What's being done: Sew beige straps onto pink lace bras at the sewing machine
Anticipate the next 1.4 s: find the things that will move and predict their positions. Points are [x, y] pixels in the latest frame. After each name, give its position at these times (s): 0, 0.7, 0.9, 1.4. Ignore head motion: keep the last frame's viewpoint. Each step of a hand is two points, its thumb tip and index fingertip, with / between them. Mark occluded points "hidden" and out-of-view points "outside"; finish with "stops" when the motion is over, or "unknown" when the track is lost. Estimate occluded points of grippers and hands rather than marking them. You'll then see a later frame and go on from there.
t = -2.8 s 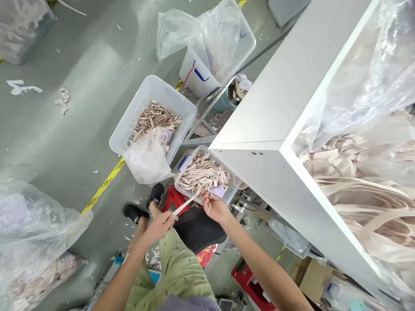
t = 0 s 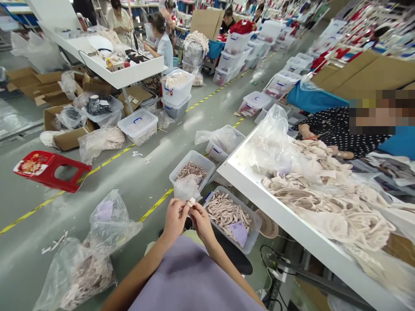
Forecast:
single beige strap: [191, 203] [195, 209] [197, 209] [199, 207]
left hand: [187, 206]/[187, 211] [187, 221]/[187, 229] [180, 226]/[180, 234] [175, 224]/[174, 231]
right hand: [189, 207]/[187, 203] [209, 191]/[208, 194] [220, 189]/[221, 193] [230, 189]/[230, 189]

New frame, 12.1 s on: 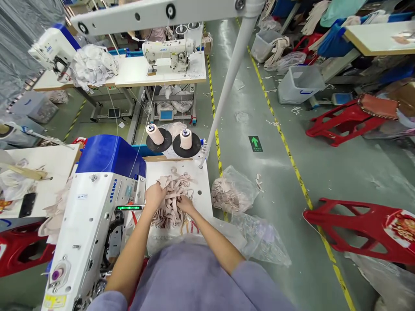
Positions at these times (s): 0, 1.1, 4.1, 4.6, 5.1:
bunch of beige straps: [172, 199] [172, 193] [168, 198] [165, 192] hidden
left hand: [165, 188]/[161, 188] [163, 186]/[164, 189] [176, 243]/[171, 250] [166, 238]/[159, 250] [159, 224]/[155, 237]
right hand: [174, 197]/[177, 198] [178, 202]/[173, 196] [162, 210]/[162, 219] [163, 193]/[161, 199] unknown

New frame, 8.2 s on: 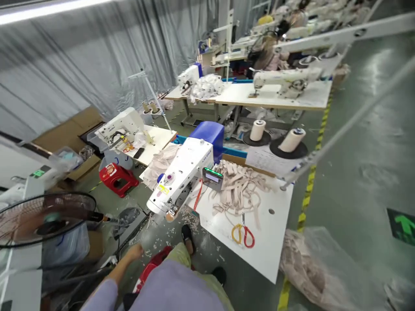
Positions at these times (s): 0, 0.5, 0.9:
left hand: [149, 250]/[146, 250] [145, 177]/[144, 178] [153, 162]/[155, 163]

